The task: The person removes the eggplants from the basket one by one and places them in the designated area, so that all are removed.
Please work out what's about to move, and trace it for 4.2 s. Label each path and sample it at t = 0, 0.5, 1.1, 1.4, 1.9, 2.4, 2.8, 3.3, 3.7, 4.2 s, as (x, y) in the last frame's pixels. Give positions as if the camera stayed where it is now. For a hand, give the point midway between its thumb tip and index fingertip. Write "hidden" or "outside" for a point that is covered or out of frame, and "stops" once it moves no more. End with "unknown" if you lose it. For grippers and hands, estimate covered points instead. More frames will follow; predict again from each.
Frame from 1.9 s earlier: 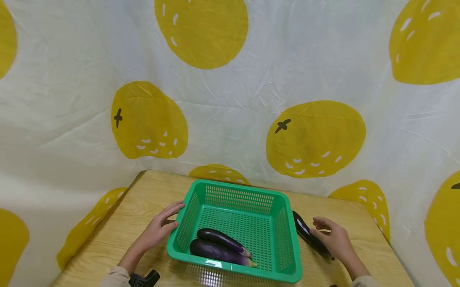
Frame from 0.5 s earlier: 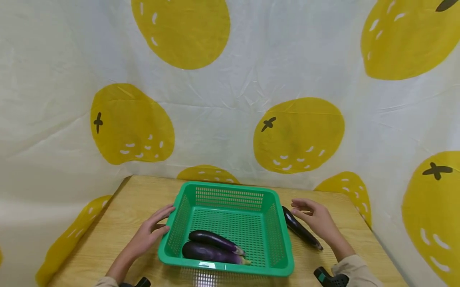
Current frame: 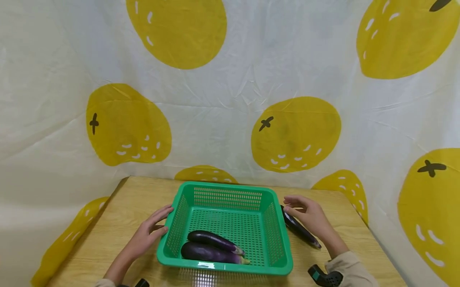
right hand: (289, 204) (285, 202) (278, 203) (274, 200) (267, 199) (262, 201) (260, 203) (255, 204) (252, 205) (248, 207)

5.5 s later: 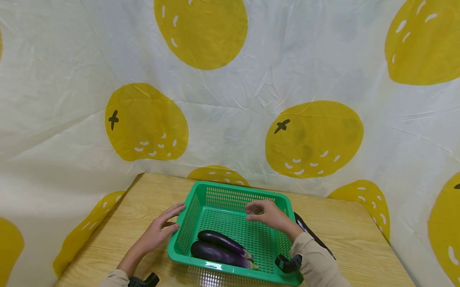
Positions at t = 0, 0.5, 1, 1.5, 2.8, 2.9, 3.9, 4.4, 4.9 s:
slender dark purple eggplant: (224, 241) (224, 241) (224, 241) (224, 241) (223, 240) (223, 240) (223, 240) (232, 229) (238, 225)
right hand: (250, 215) (246, 220) (241, 226) (238, 231) (233, 245) (232, 245) (235, 245) (242, 236) (247, 231)

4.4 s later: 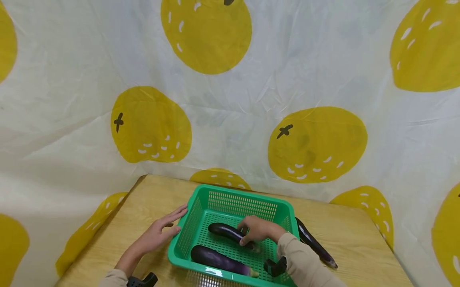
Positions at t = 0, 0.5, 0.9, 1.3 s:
slender dark purple eggplant: (233, 234) (239, 229) (245, 226) (250, 223)
right hand: (243, 241) (248, 236) (253, 233) (259, 230)

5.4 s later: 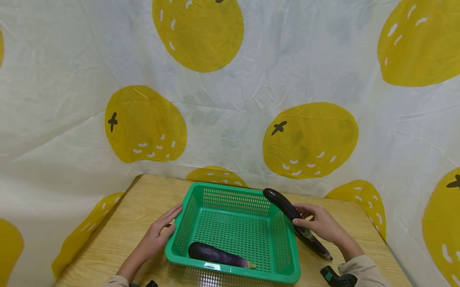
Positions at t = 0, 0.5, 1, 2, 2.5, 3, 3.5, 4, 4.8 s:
slender dark purple eggplant: (287, 207) (291, 207) (296, 207) (300, 209) (304, 211) (305, 214) (306, 214) (308, 216) (312, 219)
right hand: (297, 214) (301, 214) (305, 214) (310, 216) (314, 219) (314, 220) (317, 222) (318, 223) (322, 226)

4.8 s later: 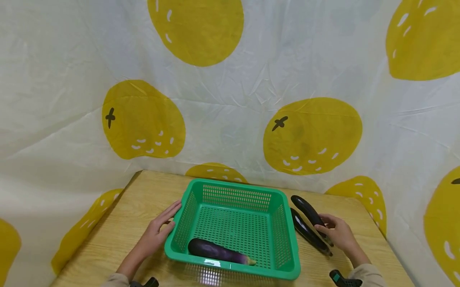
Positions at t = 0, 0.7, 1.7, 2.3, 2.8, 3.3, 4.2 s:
right hand: (322, 222) (325, 225) (323, 228) (324, 228) (325, 229) (328, 228) (322, 219)

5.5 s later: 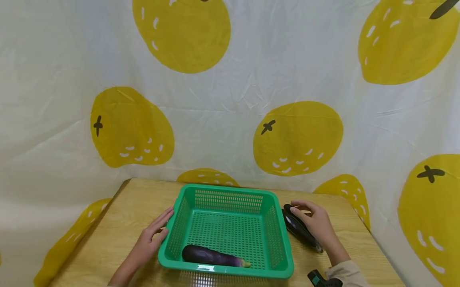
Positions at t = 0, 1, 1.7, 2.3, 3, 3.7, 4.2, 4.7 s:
right hand: (296, 206) (284, 201) (278, 198) (274, 199) (273, 201) (263, 201) (254, 202) (249, 202)

